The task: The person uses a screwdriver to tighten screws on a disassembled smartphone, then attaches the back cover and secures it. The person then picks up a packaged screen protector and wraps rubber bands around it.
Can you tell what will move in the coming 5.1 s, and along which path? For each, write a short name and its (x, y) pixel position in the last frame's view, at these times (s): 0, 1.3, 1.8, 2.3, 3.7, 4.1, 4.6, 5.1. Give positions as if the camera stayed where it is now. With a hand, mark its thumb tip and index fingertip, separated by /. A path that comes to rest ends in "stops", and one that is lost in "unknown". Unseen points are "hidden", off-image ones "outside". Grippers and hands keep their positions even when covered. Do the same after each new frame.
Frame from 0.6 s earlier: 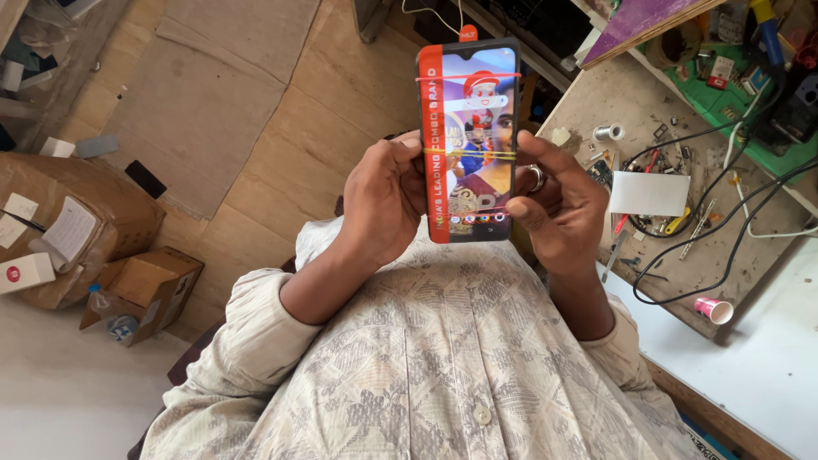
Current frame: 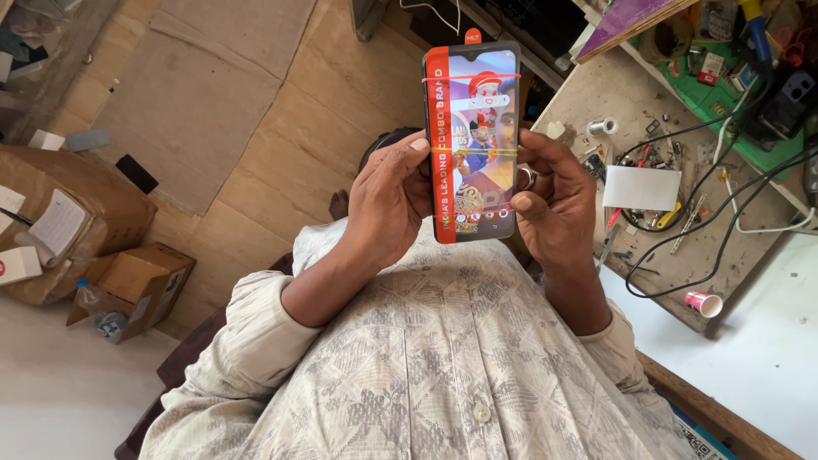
smartphone with orange printed screen film and rubber bands: (472, 143) (477, 142) (469, 135) (467, 138) (463, 145) (446, 136) (427, 126) (386, 129)
left hand: (416, 141)/(456, 132) (421, 139)/(464, 136) (414, 134)/(460, 123) (412, 138)/(458, 126) (409, 145)/(453, 133) (426, 174)/(431, 120) (402, 160)/(407, 109) (362, 167)/(366, 120)
right hand: (518, 198)/(525, 135) (526, 192)/(538, 130) (520, 201)/(539, 117) (517, 201)/(522, 132) (538, 176)/(532, 107) (475, 180)/(475, 101) (446, 185)/(442, 90) (423, 178)/(405, 86)

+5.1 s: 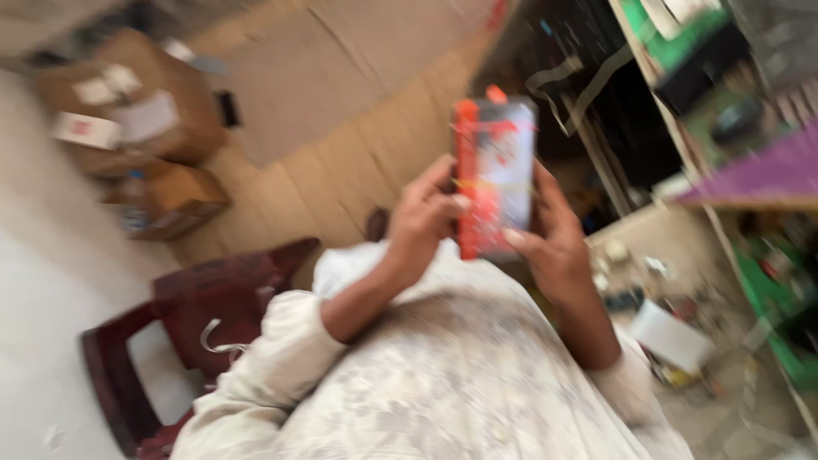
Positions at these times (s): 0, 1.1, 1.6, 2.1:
smartphone with orange printed screen film and rubber bands: (495, 180) (470, 170) (461, 171) (458, 169)
left hand: (462, 200)/(481, 166) (438, 190)/(459, 154) (426, 187)/(451, 156) (415, 186)/(448, 151)
right hand: (506, 234)/(523, 155) (478, 228)/(499, 141) (501, 202)/(497, 142) (496, 198)/(492, 138)

